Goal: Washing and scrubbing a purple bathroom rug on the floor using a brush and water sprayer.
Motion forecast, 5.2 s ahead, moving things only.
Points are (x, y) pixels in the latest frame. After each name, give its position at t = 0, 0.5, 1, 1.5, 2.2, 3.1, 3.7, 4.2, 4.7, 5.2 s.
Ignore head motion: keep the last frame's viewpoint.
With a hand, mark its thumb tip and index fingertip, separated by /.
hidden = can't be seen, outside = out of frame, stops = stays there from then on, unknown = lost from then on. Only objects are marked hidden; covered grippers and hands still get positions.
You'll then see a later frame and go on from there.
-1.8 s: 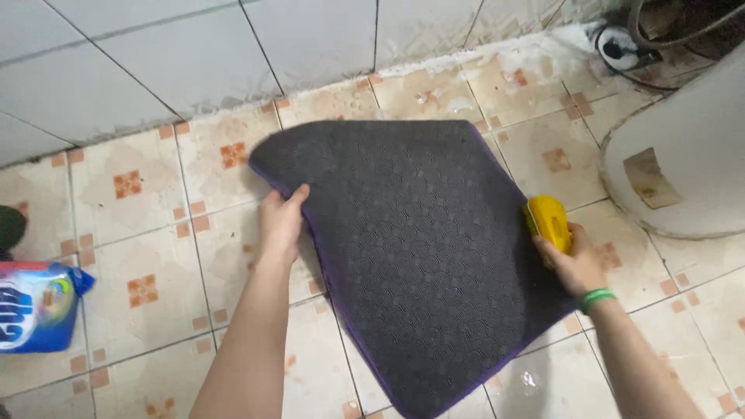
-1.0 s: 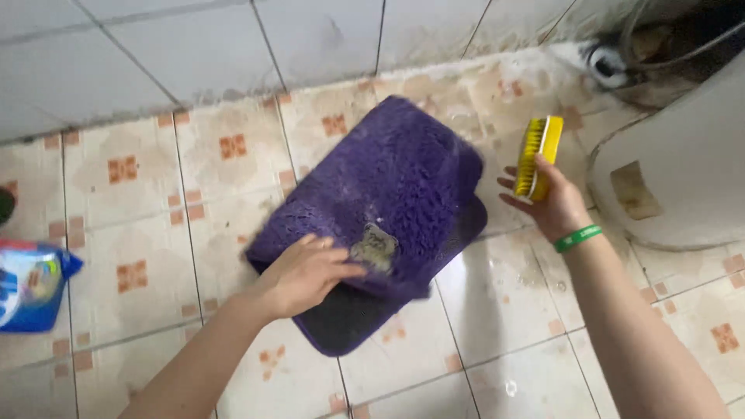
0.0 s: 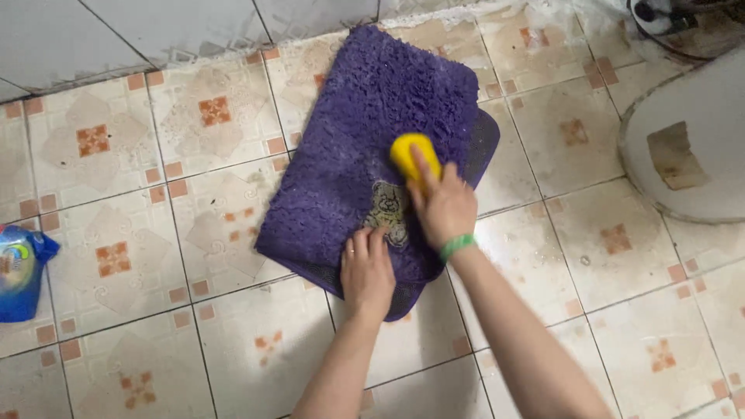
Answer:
purple bathroom rug: (375, 169) (379, 168) (370, 165) (378, 174) (378, 165) (390, 145) (390, 121) (373, 99) (386, 86) outside
yellow scrub brush: (416, 159) (392, 138) (379, 169) (407, 235) (430, 174) (449, 84) (436, 77) (434, 167) (426, 156) (386, 76)
left hand: (386, 248)/(380, 228) (381, 248)/(371, 231) (357, 238)/(358, 222) (364, 240)/(363, 231) (371, 239)/(366, 224) (417, 228)/(397, 194) (426, 231)/(411, 192) stops
right hand: (410, 191)/(412, 154) (387, 169)/(389, 135) (375, 192)/(375, 160) (408, 254)/(404, 220) (424, 197)/(424, 164) (436, 110)/(447, 73) (429, 108)/(437, 71) (430, 194)/(424, 159) (423, 190)/(417, 153) (379, 115)/(374, 79)

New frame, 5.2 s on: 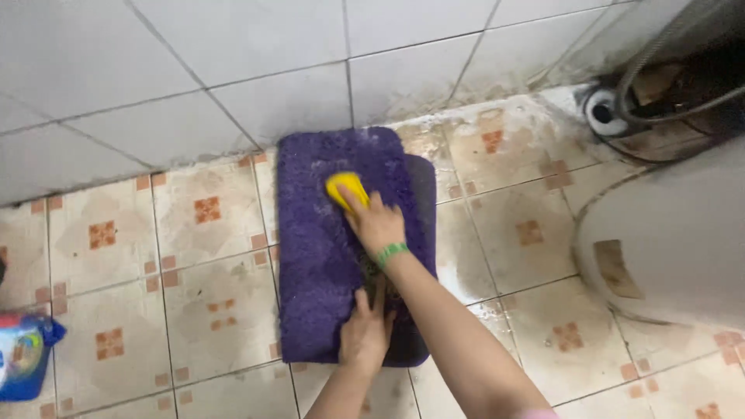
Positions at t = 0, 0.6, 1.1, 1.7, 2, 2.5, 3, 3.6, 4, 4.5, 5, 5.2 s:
yellow scrub brush: (348, 193) (438, 200) (335, 252) stops
left hand: (390, 314)/(377, 282) (407, 310)/(383, 251) (532, 283)/(498, 263) unknown
right hand: (349, 214)/(342, 188) (424, 253)/(428, 201) (524, 328)/(524, 286) unknown

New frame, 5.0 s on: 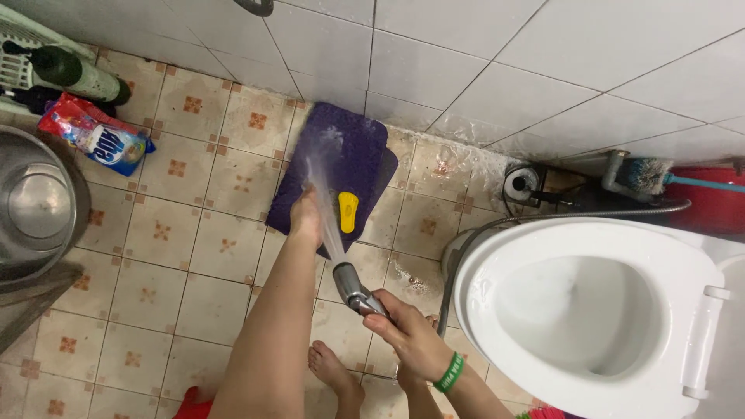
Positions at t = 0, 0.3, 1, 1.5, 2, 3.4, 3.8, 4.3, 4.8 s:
chrome water sprayer with hose: (357, 292) (365, 302) (361, 299) (339, 303) (317, 308) (316, 290) (303, 310) (276, 307) (288, 285)
left hand: (310, 186)/(320, 187) (318, 189)/(328, 192) (334, 201)/(337, 196) (313, 273)/(346, 265) (340, 272)/(342, 275) (295, 268)/(353, 284) (274, 298)/(336, 307) (242, 299)/(307, 301) (271, 265)/(321, 272)
right hand: (365, 319)/(370, 319) (374, 331)/(373, 332) (358, 323)/(370, 313) (348, 305)/(362, 303) (331, 316)/(338, 296) (369, 207)/(366, 211) (377, 206)/(379, 202) (328, 274)/(325, 265) (317, 296)/(323, 271)

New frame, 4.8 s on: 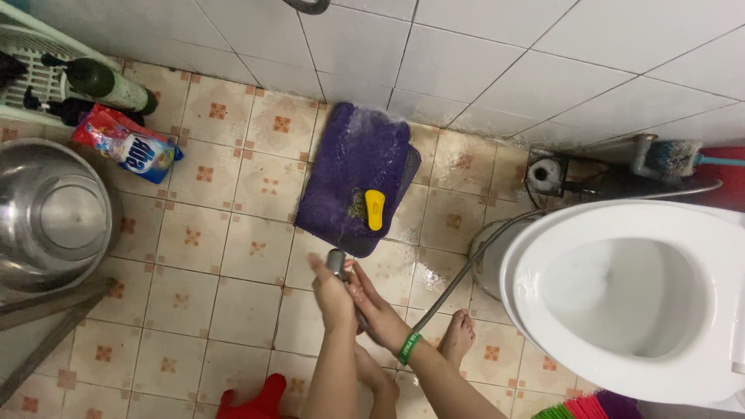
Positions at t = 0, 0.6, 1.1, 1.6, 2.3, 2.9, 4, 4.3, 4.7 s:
yellow scrub brush: (374, 209) (374, 209) (374, 209) (374, 209) (360, 158) (355, 114) (348, 143) (350, 175) (345, 117)
chrome water sprayer with hose: (338, 269) (359, 237) (349, 216) (370, 212) (387, 221) (380, 209) (364, 189) (364, 181) (361, 193)
left hand: (305, 260)/(354, 265) (338, 217)/(355, 224) (344, 178)/(352, 180) (353, 178)/(353, 169) (367, 174)/(362, 140) (358, 130)/(354, 100) (348, 158)/(348, 135) (346, 185)/(348, 160) (346, 132)/(341, 106)
right hand: (354, 287)/(355, 265) (360, 255)/(361, 252) (353, 225)/(356, 220) (372, 227)/(372, 221) (389, 235)/(387, 229) (381, 224)/(377, 220) (367, 204)/(365, 209) (365, 193)/(359, 196) (359, 207)/(353, 211)

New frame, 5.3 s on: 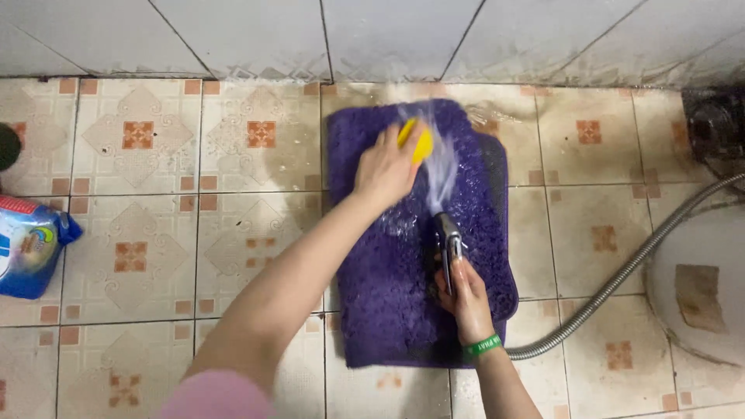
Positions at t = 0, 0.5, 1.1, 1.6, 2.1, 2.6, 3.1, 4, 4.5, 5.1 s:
purple bathroom rug: (419, 235) (419, 235) (419, 235) (419, 235) (419, 235) (419, 235) (419, 235) (437, 214) (440, 227) (438, 223)
yellow scrub brush: (414, 142) (432, 190) (455, 127) (385, 181) (374, 228) (378, 127) (366, 238) (310, 211) stops
chrome water sprayer with hose: (449, 239) (461, 237) (500, 246) (464, 248) (443, 258) (441, 256) (435, 270) (421, 307) (466, 282) (477, 291)
left hand: (416, 166)/(418, 121) (427, 206)/(438, 161) (458, 154)/(455, 110) (397, 213)/(397, 174) (383, 246)/(372, 202) (391, 141)/(371, 100) (377, 255)/(362, 211) (369, 227)/(357, 194) (414, 221)/(402, 178) (445, 199)/(435, 158)
right hand: (456, 261)/(436, 262) (466, 260)/(443, 257) (502, 268)/(469, 256) (479, 271)/(453, 270) (454, 285)/(435, 283) (453, 286)/(432, 279) (448, 302)/(432, 290) (434, 345)/(429, 321) (471, 321)/(461, 303) (496, 325)/(483, 309)

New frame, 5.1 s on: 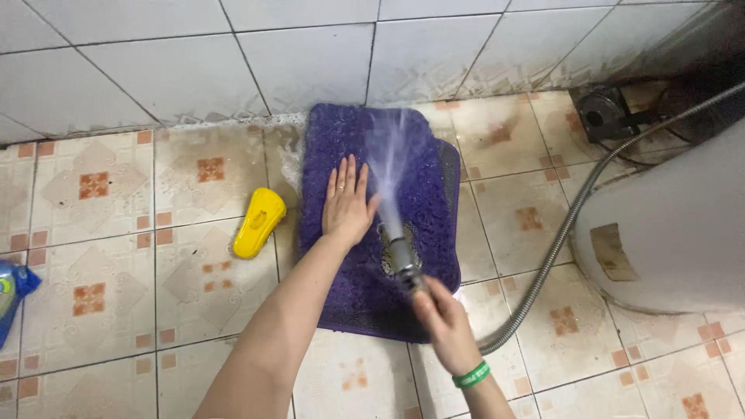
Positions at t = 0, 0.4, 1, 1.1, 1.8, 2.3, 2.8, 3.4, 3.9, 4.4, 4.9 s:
purple bathroom rug: (380, 221) (381, 220) (380, 219) (381, 220) (380, 216) (379, 214) (401, 205) (444, 189) (450, 187) (459, 179) (460, 180)
chrome water sprayer with hose: (406, 267) (441, 277) (454, 269) (434, 270) (357, 351) (374, 379) (441, 348) (462, 344) (501, 322) (498, 283) (444, 274)
left hand: (377, 196)/(363, 162) (379, 194)/(365, 164) (380, 195)/(367, 165) (378, 196)/(367, 166) (319, 205)/(306, 179) (325, 248)/(300, 227) (369, 240)/(341, 230) (433, 242)/(412, 239) (445, 279)/(469, 220) (473, 244)/(476, 203) (390, 175)/(379, 144)
right hand: (424, 292)/(416, 283) (447, 306)/(439, 294) (470, 293)/(457, 304) (447, 291)/(429, 298) (374, 373)/(372, 353) (392, 404)/(397, 368) (450, 375)/(455, 355) (478, 366)/(479, 349) (503, 352)/(498, 337) (504, 316)/(493, 304) (461, 302)/(452, 291)

